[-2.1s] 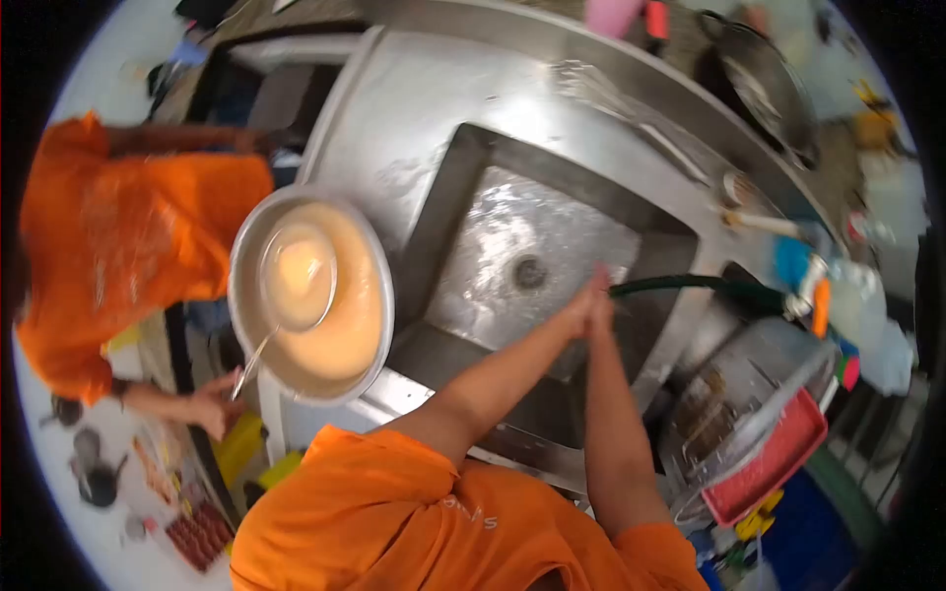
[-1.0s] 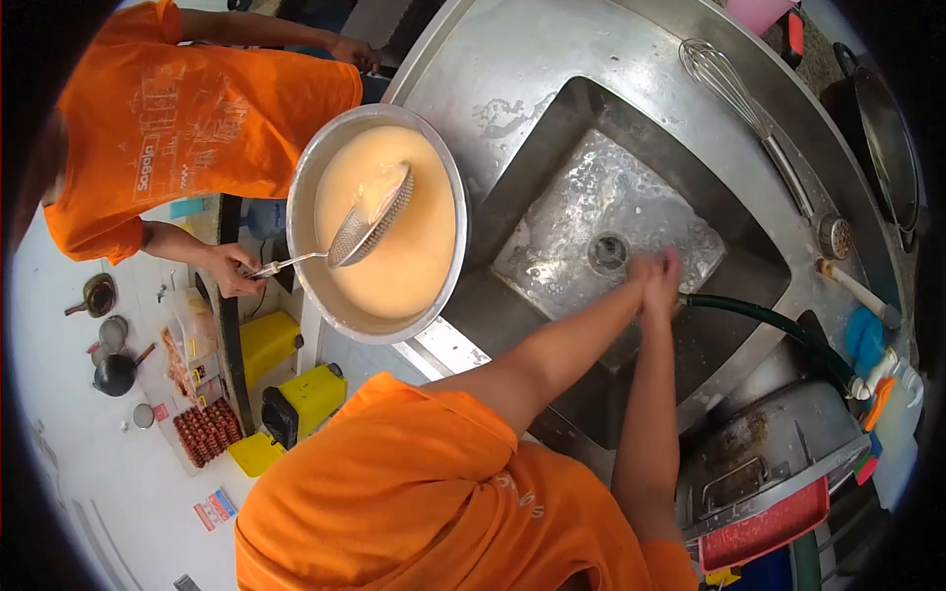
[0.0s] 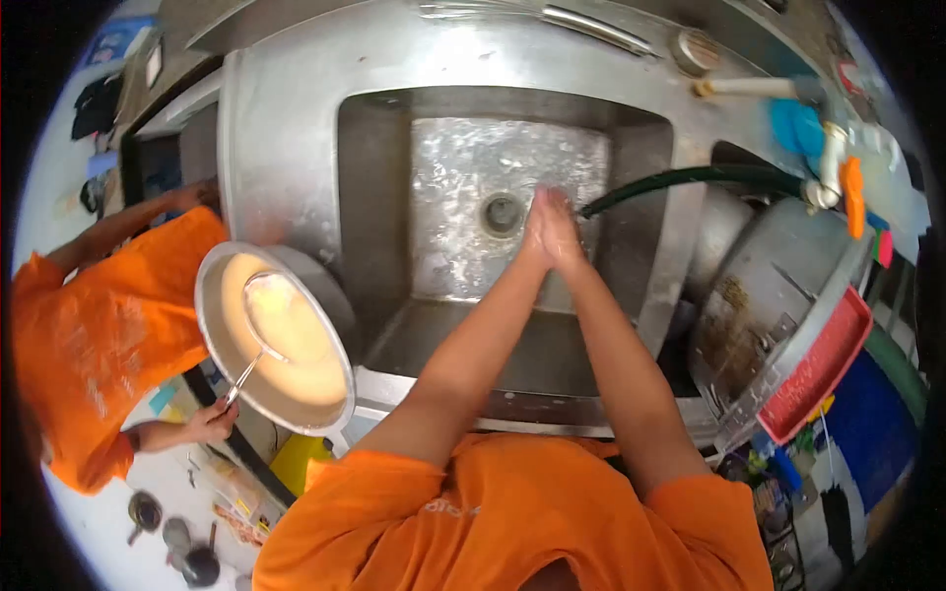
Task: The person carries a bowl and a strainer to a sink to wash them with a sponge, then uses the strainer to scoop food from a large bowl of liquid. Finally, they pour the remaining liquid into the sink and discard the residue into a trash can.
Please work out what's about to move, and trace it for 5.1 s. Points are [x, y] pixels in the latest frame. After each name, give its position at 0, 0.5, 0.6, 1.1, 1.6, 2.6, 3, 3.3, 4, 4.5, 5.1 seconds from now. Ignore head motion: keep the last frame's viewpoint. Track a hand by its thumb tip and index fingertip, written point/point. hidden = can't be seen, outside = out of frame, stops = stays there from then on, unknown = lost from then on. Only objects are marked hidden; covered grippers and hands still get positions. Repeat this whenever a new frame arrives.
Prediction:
green tap hose: [692, 174] [692, 174] [692, 174] [692, 174] [692, 190] [688, 267] [688, 267] [688, 267] [692, 294] [689, 290] [704, 253]
left hand: [543, 195]/[561, 191] [560, 215]/[569, 226] [566, 215]/[577, 226] [588, 254]/[606, 274] [617, 313]/[598, 296] [559, 276]/[572, 291] [577, 272]/[573, 285] [588, 265]/[587, 280] [620, 332]/[601, 312] [615, 335]/[599, 317] [615, 318]/[595, 302]
right hand: [544, 200]/[544, 187] [583, 231]/[602, 201] [586, 245]/[600, 215] [617, 293]/[601, 277] [569, 276]/[557, 273] [606, 316]/[605, 296] [611, 322]/[601, 295] [624, 319]/[608, 304] [542, 275]/[530, 263] [515, 323]/[502, 318] [583, 323]/[576, 310]

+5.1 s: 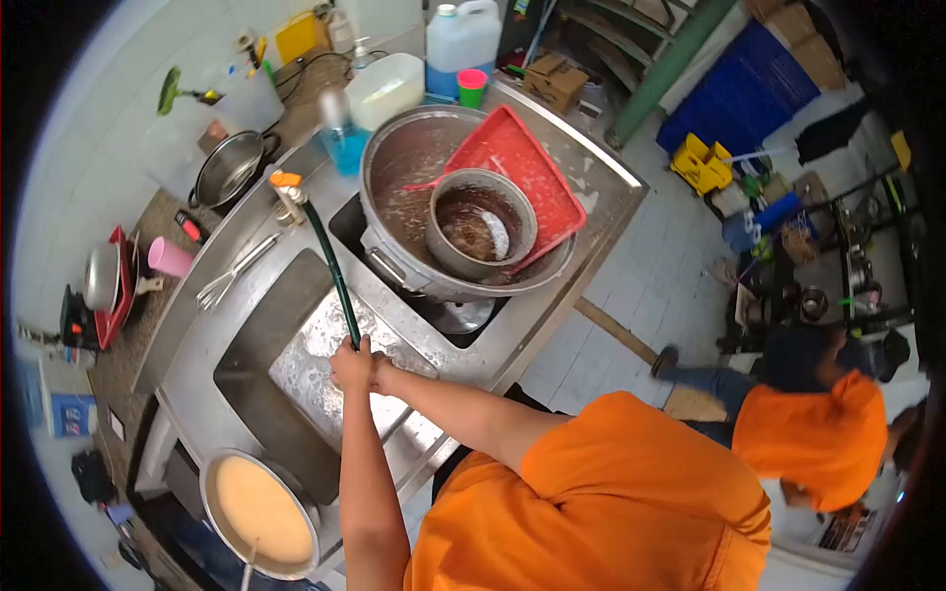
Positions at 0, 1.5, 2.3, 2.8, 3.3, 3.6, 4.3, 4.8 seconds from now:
left hand: [365, 338]/[356, 345] [357, 358]/[366, 357] [364, 360]/[365, 370] [355, 356]/[361, 356] [359, 402]/[361, 410] [365, 439]/[345, 439] [388, 469]/[366, 485] [386, 466]/[365, 481]
right hand: [350, 357]/[345, 357] [334, 358]/[339, 351] [320, 361]/[324, 355] [338, 330]/[330, 339] [360, 395]/[362, 393] [395, 412]/[376, 401] [481, 367]/[466, 348] [486, 365]/[479, 346]

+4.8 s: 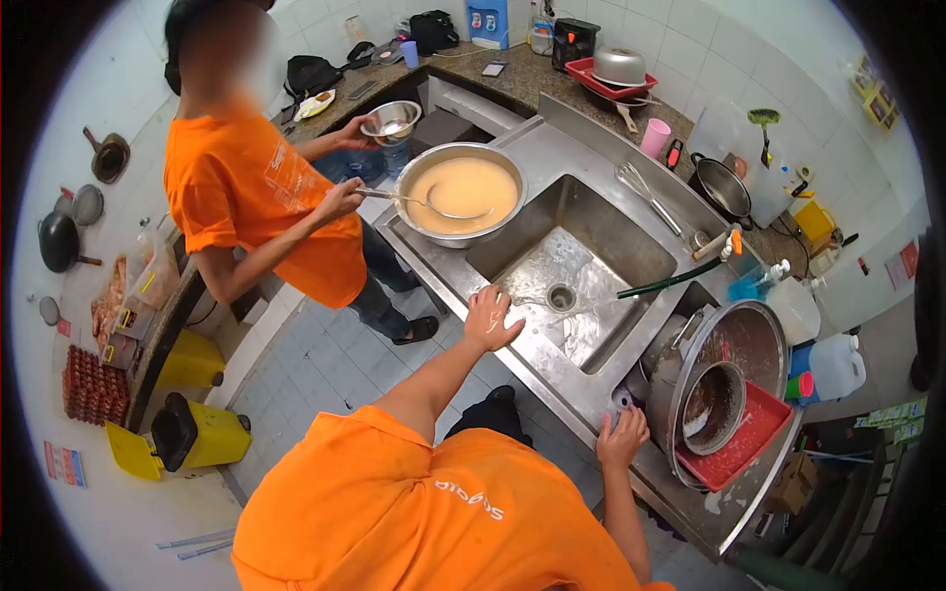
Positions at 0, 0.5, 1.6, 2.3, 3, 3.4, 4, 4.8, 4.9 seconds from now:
left hand: [522, 321]/[507, 301] [519, 319]/[505, 300] [514, 319]/[505, 299] [514, 319]/[504, 299] [513, 319]/[504, 299] [512, 318]/[503, 300] [512, 319]/[503, 299] [422, 274]/[418, 275] [406, 259]/[406, 262]
right hand: [608, 417]/[624, 411] [609, 416]/[622, 413] [610, 415]/[623, 412] [610, 416]/[623, 411] [609, 416]/[623, 412] [610, 417]/[622, 413] [609, 417]/[621, 412] [576, 357]/[583, 347] [550, 308]/[558, 297]

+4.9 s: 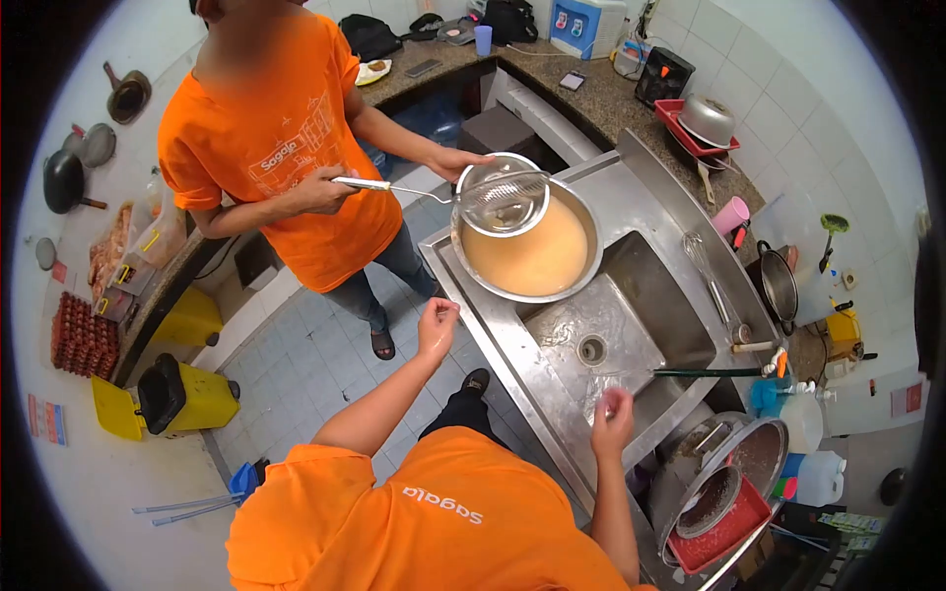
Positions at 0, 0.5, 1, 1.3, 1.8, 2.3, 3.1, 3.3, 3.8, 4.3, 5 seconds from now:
left hand: [455, 306]/[454, 308] [438, 243]/[444, 249] [442, 224]/[452, 231] [447, 214]/[460, 223] [466, 227]/[470, 224] [461, 231]/[468, 228] [447, 190]/[451, 183] [465, 197]/[470, 198] [483, 188]/[490, 188] [489, 185]/[496, 187] [507, 182]/[512, 185]
right hand: [601, 402]/[611, 392] [592, 269]/[585, 274] [594, 261]/[588, 270] [591, 254]/[581, 257] [591, 255]/[581, 257] [589, 259]/[578, 262] [577, 270]/[563, 270] [580, 271]/[562, 271] [605, 291]/[591, 279] [596, 321]/[592, 316] [598, 321]/[591, 315]

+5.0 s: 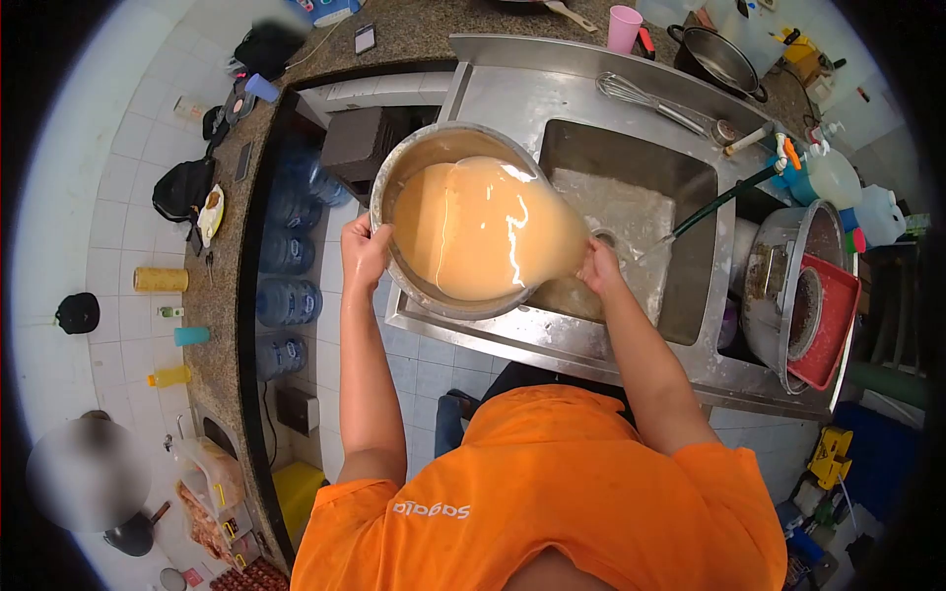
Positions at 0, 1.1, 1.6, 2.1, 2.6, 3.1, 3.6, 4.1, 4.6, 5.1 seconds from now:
large steel mixing bowl: [464, 222] [475, 212] [484, 213] [496, 211] [507, 212] [512, 212] [484, 213] [488, 230] [597, 206] [594, 243]
left hand: [390, 229]/[398, 226] [404, 206]/[406, 209] [413, 204]/[408, 209] [431, 199]/[421, 203] [452, 200]/[433, 205] [463, 203]/[441, 206] [405, 212]/[401, 210] [415, 269]/[420, 266] [538, 267]/[538, 261] [557, 281]/[557, 276]
right hand: [588, 236]/[577, 236] [579, 240]/[568, 242] [572, 239]/[561, 241] [568, 234]/[555, 235] [562, 236]/[551, 237] [558, 239]/[546, 240] [603, 231]/[598, 231] [657, 230]/[655, 231] [673, 226]/[679, 220] [680, 192]/[677, 194]

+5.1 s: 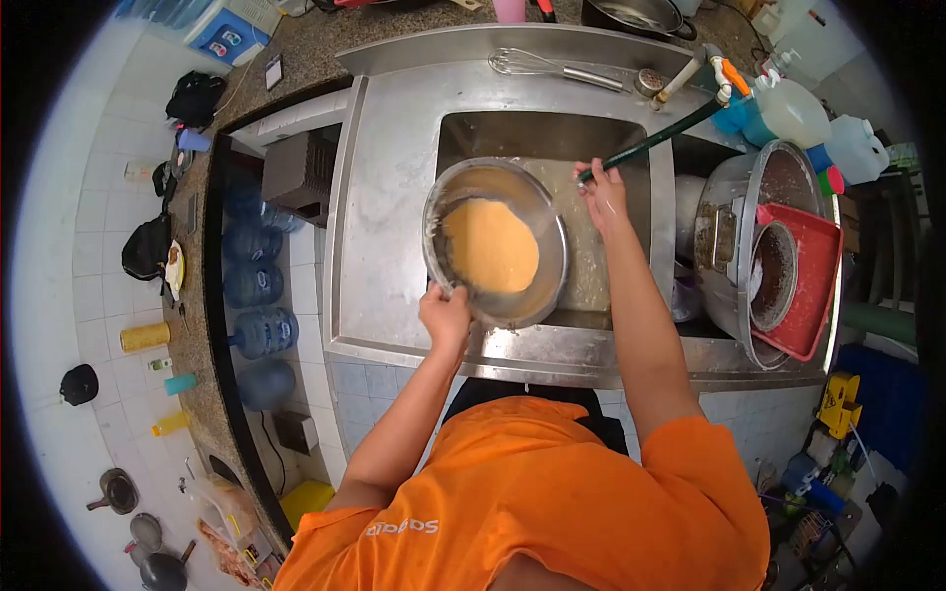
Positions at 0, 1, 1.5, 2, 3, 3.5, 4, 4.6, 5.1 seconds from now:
large steel mixing bowl: [495, 242] [504, 233] [450, 242] [401, 249] [341, 540] [343, 587] outside outside outside
left hand: [460, 290]/[460, 284] [467, 288]/[467, 284] [406, 321]/[406, 317] [393, 321]/[394, 317] [410, 586]/[417, 584] outside [518, 583]/[524, 583] [483, 590]/[484, 589] [461, 587]/[460, 584]
right hand: [595, 162]/[594, 164] [600, 192]/[605, 196] [587, 194]/[582, 191] [550, 243]/[549, 253] [346, 526]/[340, 522] [329, 577]/[327, 575] outside outside outside/[330, 590]

